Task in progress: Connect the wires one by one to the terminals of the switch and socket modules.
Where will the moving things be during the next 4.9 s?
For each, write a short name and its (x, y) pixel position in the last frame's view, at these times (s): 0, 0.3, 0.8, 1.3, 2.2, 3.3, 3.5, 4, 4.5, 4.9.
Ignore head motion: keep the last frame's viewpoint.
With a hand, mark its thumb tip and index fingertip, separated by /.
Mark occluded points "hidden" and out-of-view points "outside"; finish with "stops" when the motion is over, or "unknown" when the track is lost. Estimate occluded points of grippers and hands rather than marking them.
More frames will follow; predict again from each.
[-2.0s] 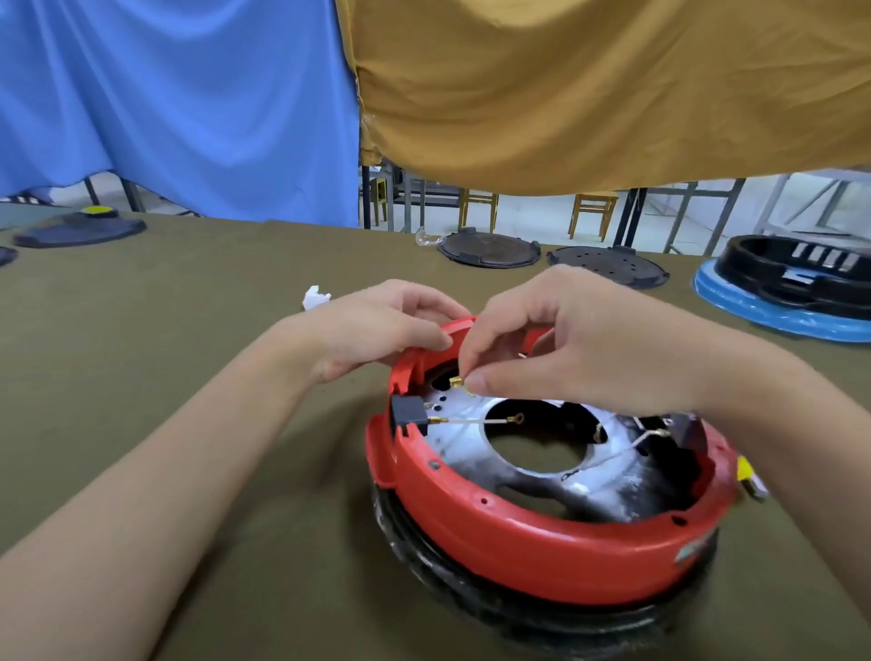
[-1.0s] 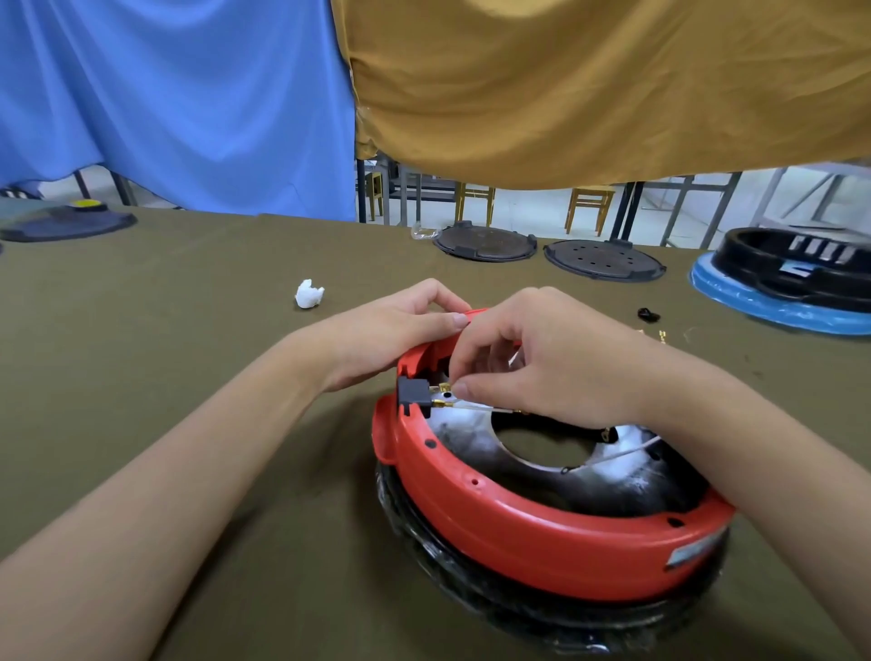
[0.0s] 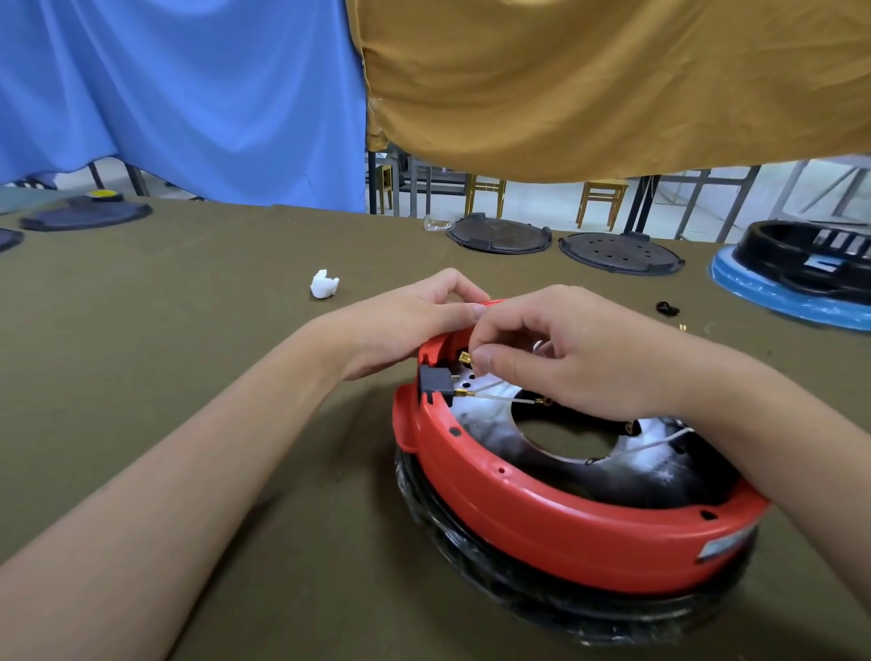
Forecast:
red round appliance housing: (577, 461) (577, 461) (575, 461) (575, 461) (573, 461) (571, 461) (570, 462) (574, 458) (573, 459) (571, 444)
white wire with brass terminals: (536, 346) (535, 353) (522, 356) (524, 362) (517, 359) (518, 382) (517, 384) (461, 379) (529, 351) (452, 386)
left hand: (491, 312)/(490, 316) (487, 313)/(488, 316) (486, 312)/(488, 314) (487, 311)/(489, 316) (489, 312)/(490, 315) (491, 315)/(490, 317) (494, 317)/(491, 316) (488, 312)/(488, 314) (489, 321)/(489, 318) (473, 313)/(484, 298)
right hand: (471, 355)/(477, 381) (474, 371)/(474, 393) (462, 373)/(466, 392) (471, 373)/(473, 393) (460, 366)/(458, 387) (468, 394)/(466, 404) (460, 395)/(458, 405) (468, 377)/(460, 386) (457, 353)/(444, 358) (643, 252)/(621, 258)

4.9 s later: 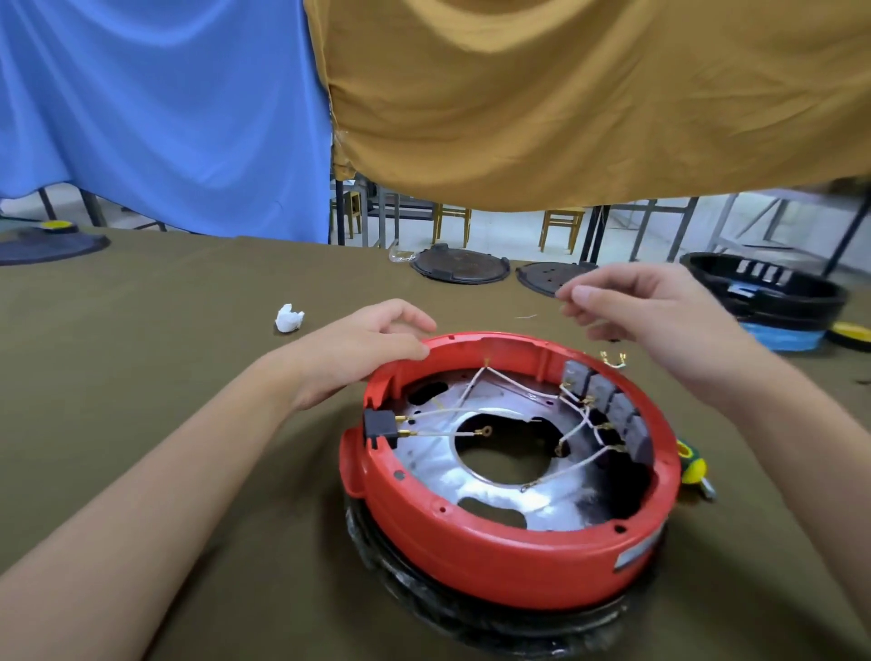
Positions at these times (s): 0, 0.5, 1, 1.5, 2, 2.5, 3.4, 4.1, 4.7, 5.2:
red round appliance housing: (514, 470) (432, 465) (439, 465) (432, 479) (446, 502) (461, 514) (490, 499) stops
long white wire with brass terminals: hidden (599, 382) (599, 377) (620, 348) (590, 347) (529, 370) (561, 388) (593, 381) (576, 406) (563, 402)
left hand: (429, 349)/(440, 334) (399, 348)/(416, 336) (397, 349)/(422, 341) (401, 348)/(421, 344) (373, 395)/(339, 404) (444, 360)/(437, 378) (480, 312)/(482, 320) (455, 369)/(461, 361) (485, 318)/(486, 317) (484, 314)/(493, 290)
right hand: (574, 293)/(557, 298) (620, 338)/(606, 336) (617, 381)/(629, 393) (604, 331)/(587, 325) (551, 325)/(538, 326) (528, 330)/(528, 336) (478, 338)/(476, 345) (505, 320)/(513, 330) (486, 324)/(490, 331) (491, 324)/(484, 327)

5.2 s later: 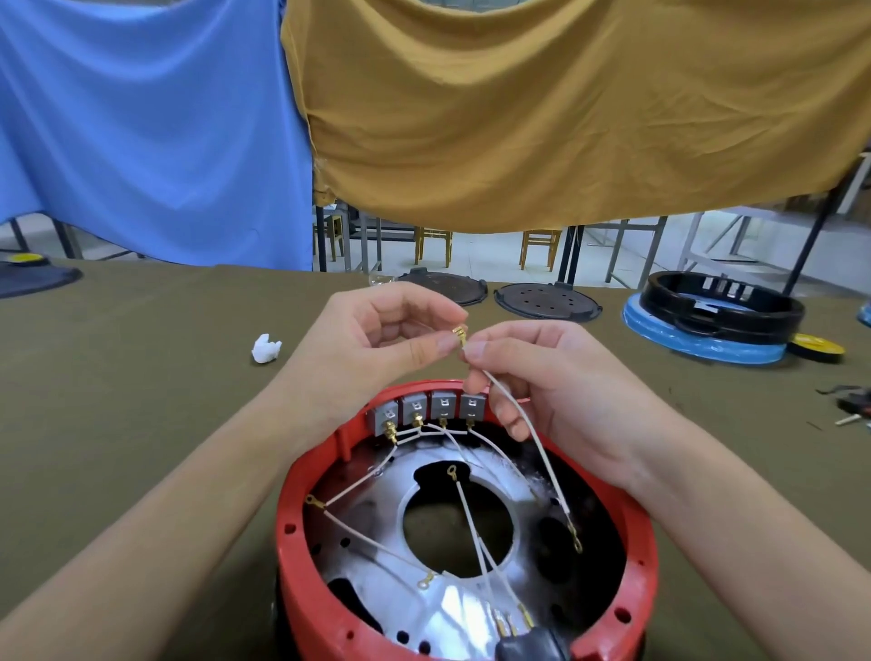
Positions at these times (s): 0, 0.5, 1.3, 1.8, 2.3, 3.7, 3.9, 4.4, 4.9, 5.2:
red round appliance housing: (464, 532) (464, 532) (466, 540) (471, 563) (479, 565) stops
long white wire with brass terminals: (532, 431) (536, 444) (544, 435) (526, 437) (504, 494) (490, 495) stops
left hand: (455, 344)/(463, 321) (457, 349)/(468, 335) (430, 395)/(438, 390) (418, 403)/(415, 404) (418, 405)/(412, 406) (418, 406)/(412, 408) (419, 406)/(414, 407) (418, 407)/(413, 408) (420, 408)/(421, 406) (414, 414)/(457, 401)
right hand: (461, 354)/(455, 358) (468, 358)/(459, 368) (478, 367)/(475, 386) (457, 402)/(454, 407) (463, 449)/(479, 436) (457, 442)/(463, 433) (459, 439)/(466, 431) (458, 426)/(478, 446) (464, 414)/(484, 436) (460, 426)/(470, 444)

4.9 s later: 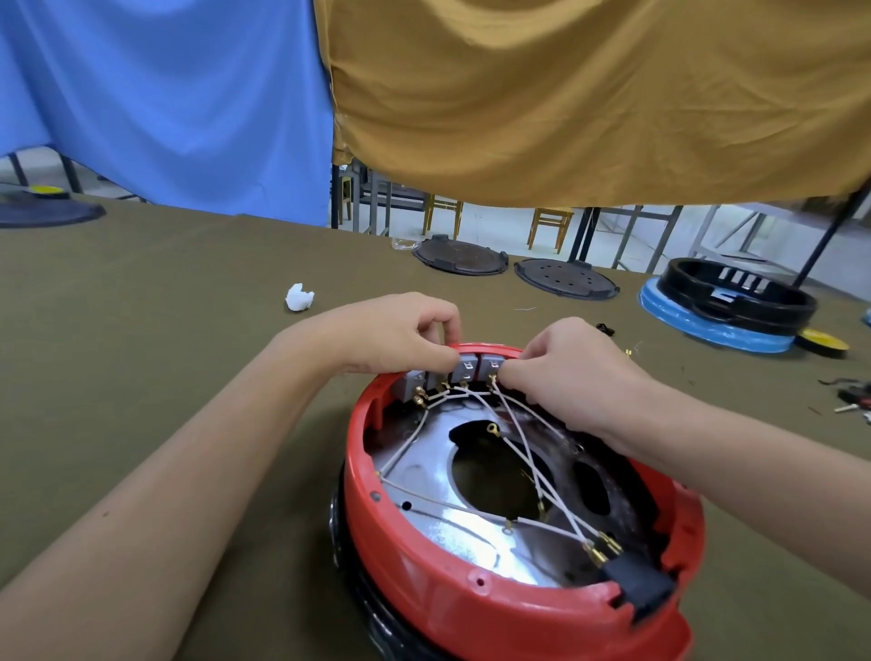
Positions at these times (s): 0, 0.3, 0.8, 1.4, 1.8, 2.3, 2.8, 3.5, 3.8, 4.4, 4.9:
red round appliance housing: (519, 496) (519, 496) (518, 497) (520, 499) (518, 501) (520, 502) (511, 488) (517, 468) (514, 470) (536, 486) (540, 491)
long white wire with brass terminals: (524, 439) (527, 441) (526, 442) (536, 453) (525, 451) (507, 448) (541, 449) stops
short white wire with brass terminals: hidden hidden hidden hidden hidden hidden hidden (633, 412) (633, 412) (654, 434) (668, 421)
gray metal rod: hidden hidden hidden hidden hidden hidden (698, 424) (698, 424) (698, 424) (699, 447) (707, 425)
left hand: (460, 359)/(461, 357) (459, 361)/(496, 355) (462, 356)/(492, 355) (467, 357)/(488, 357) (467, 358)/(486, 358) (472, 358)/(492, 355) (477, 349)/(491, 342) (473, 349)/(479, 334) (470, 348)/(479, 334) (495, 357)/(501, 347) (498, 358)/(504, 346)
right hand: (503, 367)/(518, 389) (498, 378)/(505, 395) (514, 359)/(511, 380) (499, 375)/(510, 384) (498, 380)/(511, 383) (506, 362)/(525, 391) (596, 318)/(590, 332) (576, 376)/(606, 377) (616, 363)/(642, 370) (656, 428)/(676, 417) (645, 397)/(692, 398)

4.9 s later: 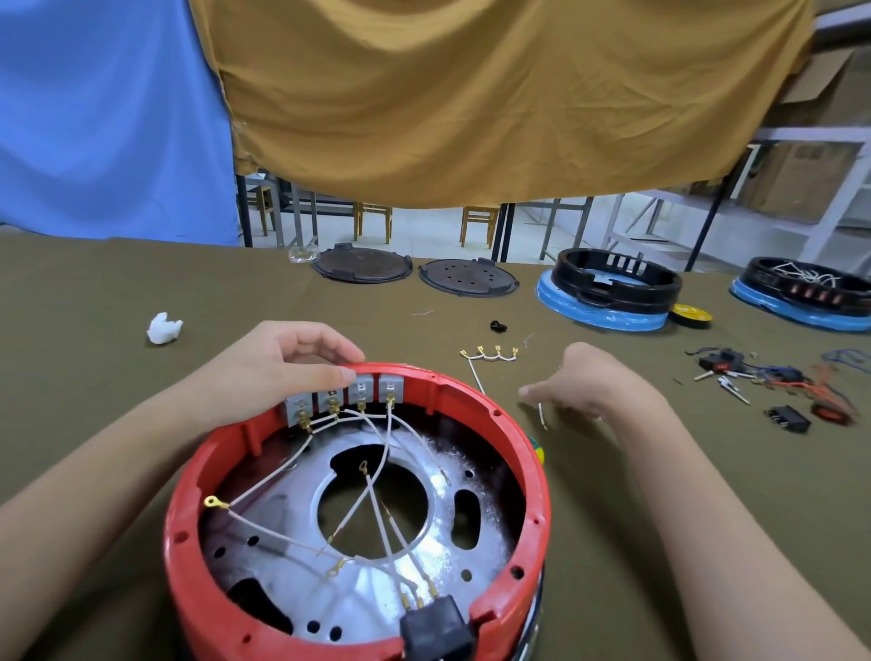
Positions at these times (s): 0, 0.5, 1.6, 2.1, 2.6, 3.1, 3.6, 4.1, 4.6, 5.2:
red round appliance housing: (359, 521) (369, 526) (369, 526) (369, 526) (369, 526) (369, 526) (369, 526) (386, 526) (393, 537) (404, 540)
short white wire with brass terminals: (542, 413) (461, 348) (404, 332) (395, 355) (377, 386) (367, 365) (381, 394) (393, 403) (395, 448) (349, 418)
gray metal rod: (532, 424) (502, 397) (533, 419) hidden hidden hidden hidden hidden hidden hidden
left hand: (350, 377)/(363, 362) (363, 364)/(366, 351) (360, 313)/(372, 331) (365, 319)/(372, 341) (374, 322)/(369, 359) (361, 313)/(359, 348) (378, 334)/(376, 362) (353, 382)/(365, 377) (349, 388)/(351, 390) (345, 386)/(345, 392)
right hand: (524, 391)/(563, 387) (443, 325)/(449, 341) (470, 339)/(473, 349) (387, 336)/(375, 372) (372, 365)/(364, 395) (369, 397)/(363, 376) (368, 364)/(378, 367) (372, 372)/(377, 381) (364, 414)/(369, 430) (368, 410)/(366, 425)

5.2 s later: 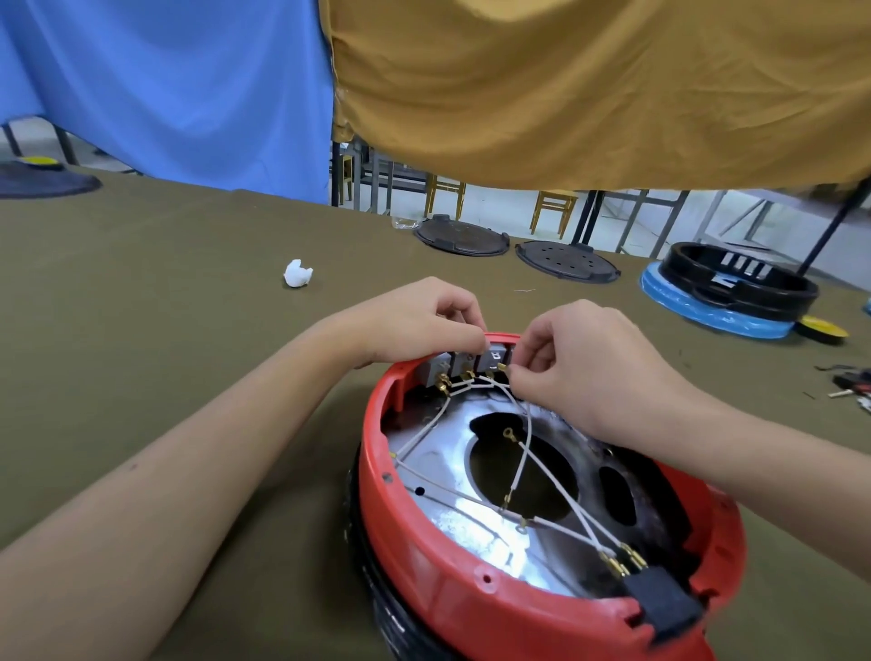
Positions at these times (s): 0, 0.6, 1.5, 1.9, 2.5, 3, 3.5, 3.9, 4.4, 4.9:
short white wire with brass terminals: (505, 371) (551, 364) (529, 385) (531, 399) (503, 404) (500, 407) (497, 405) (500, 408) (503, 411) (524, 418)
left hand: (492, 342)/(484, 349) (512, 337)/(516, 326) (500, 325)/(506, 318) (490, 336)/(507, 332) (491, 336)/(506, 333) (491, 336)/(506, 333) (490, 338)/(509, 334) (493, 363)/(510, 338) (497, 370)/(510, 336) (496, 357)/(513, 340)
right hand: (514, 367)/(515, 381) (516, 336)/(508, 363) (512, 361)/(515, 384) (510, 382)/(526, 380) (503, 390)/(520, 371) (502, 381)/(519, 379) (503, 387)/(513, 383) unknown

